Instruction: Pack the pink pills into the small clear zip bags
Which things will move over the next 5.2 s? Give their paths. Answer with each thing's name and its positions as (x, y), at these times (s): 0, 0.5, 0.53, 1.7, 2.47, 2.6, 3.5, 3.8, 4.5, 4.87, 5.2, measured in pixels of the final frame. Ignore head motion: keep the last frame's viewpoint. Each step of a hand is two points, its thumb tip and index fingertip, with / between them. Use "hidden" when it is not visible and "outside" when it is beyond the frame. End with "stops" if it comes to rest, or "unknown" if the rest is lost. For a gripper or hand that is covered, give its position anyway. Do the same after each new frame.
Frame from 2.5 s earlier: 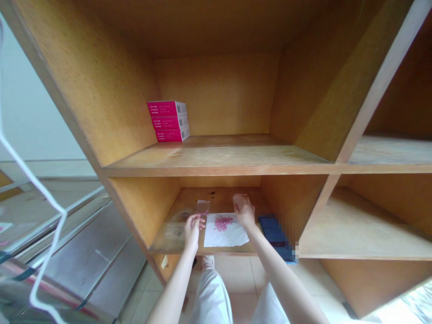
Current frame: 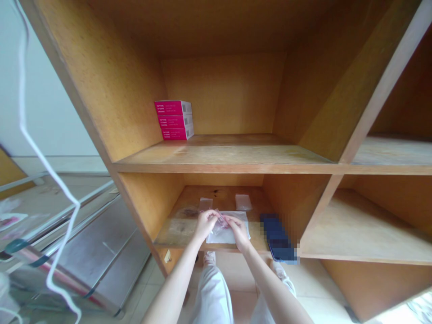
left hand: (218, 216)/(221, 218) (221, 218)/(221, 220) (221, 218)/(221, 220) (220, 223)/(219, 225) (221, 221)/(221, 225) (222, 221)/(222, 225) (227, 224)/(230, 226) (230, 233)/(231, 217) (227, 230)/(228, 219) (218, 221)/(216, 214) (214, 220)/(210, 212)
right hand: (227, 219)/(222, 218) (225, 221)/(221, 221) (225, 221)/(221, 221) (223, 225)/(224, 227) (224, 224)/(220, 222) (224, 224)/(220, 222) (222, 226)/(217, 227) (220, 226)/(218, 220) (226, 223)/(220, 225) (233, 217)/(228, 220) (232, 217)/(229, 222)

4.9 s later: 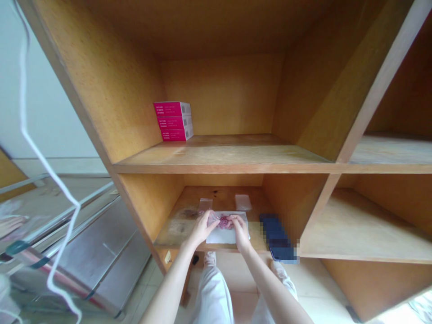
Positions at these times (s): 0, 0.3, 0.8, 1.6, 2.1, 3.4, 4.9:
right hand: (232, 218)/(228, 220) (231, 217)/(228, 222) (239, 214)/(237, 211) (236, 222)/(234, 223) (216, 218)/(214, 223) (238, 217)/(234, 218) (237, 218)/(235, 218)

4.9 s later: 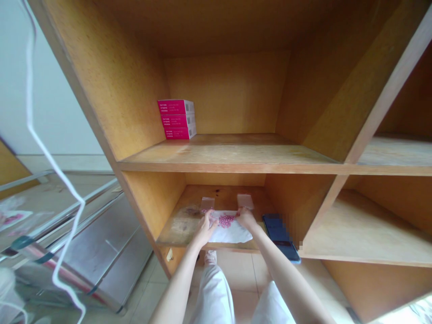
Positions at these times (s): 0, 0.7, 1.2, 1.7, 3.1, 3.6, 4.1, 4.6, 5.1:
right hand: (239, 217)/(237, 217) (225, 210)/(224, 211) (224, 211)/(221, 213) unknown

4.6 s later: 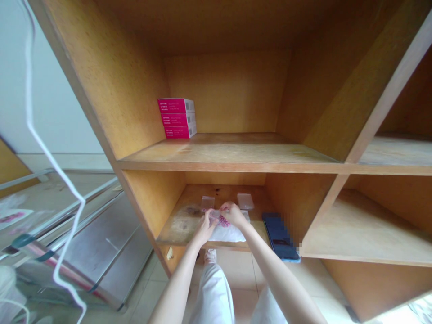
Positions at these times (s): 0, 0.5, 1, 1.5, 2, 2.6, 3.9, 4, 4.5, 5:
right hand: (222, 211)/(220, 213) (230, 209)/(226, 210) (226, 213)/(225, 214) (223, 208)/(222, 209) (219, 207)/(217, 209) (233, 211)/(226, 209) (226, 209)/(224, 209) (222, 210)/(220, 211) (236, 212)/(230, 212) (239, 218)/(233, 219)

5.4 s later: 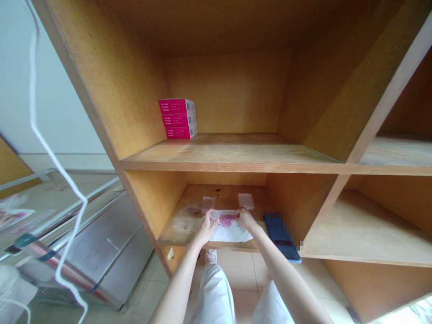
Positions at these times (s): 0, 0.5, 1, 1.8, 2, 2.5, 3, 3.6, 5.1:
small clear zip bag: (214, 217) (215, 217) (215, 219) (215, 222) (215, 224) (214, 226) (214, 228) (216, 228) (218, 217)
left hand: (217, 220)/(213, 211) (216, 220)/(214, 210) (217, 220)/(213, 210) (211, 213)/(213, 214) (210, 215)/(212, 218) (211, 218)/(213, 219) (213, 220)/(215, 221) (214, 221)/(215, 222) (213, 221)/(214, 217)
right hand: (240, 219)/(235, 219) (224, 209)/(222, 210) (216, 216)/(216, 221) (223, 214)/(220, 210) (221, 214)/(220, 212) (220, 218)/(220, 222) (218, 220)/(218, 223) (217, 221)/(216, 225) (228, 206)/(223, 209)

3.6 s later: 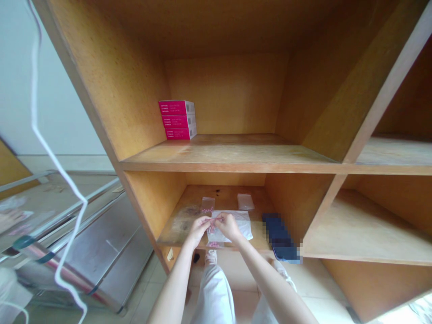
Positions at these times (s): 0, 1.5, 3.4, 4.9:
small clear zip bag: (215, 229) (217, 217) (207, 205) (208, 205)
left hand: (213, 221)/(215, 223) (213, 221)/(213, 218) (207, 208)/(206, 204) (212, 212)/(207, 204)
right hand: (217, 222)/(215, 225) (227, 207)/(223, 210) (241, 218)/(239, 212) (239, 206)/(243, 195)

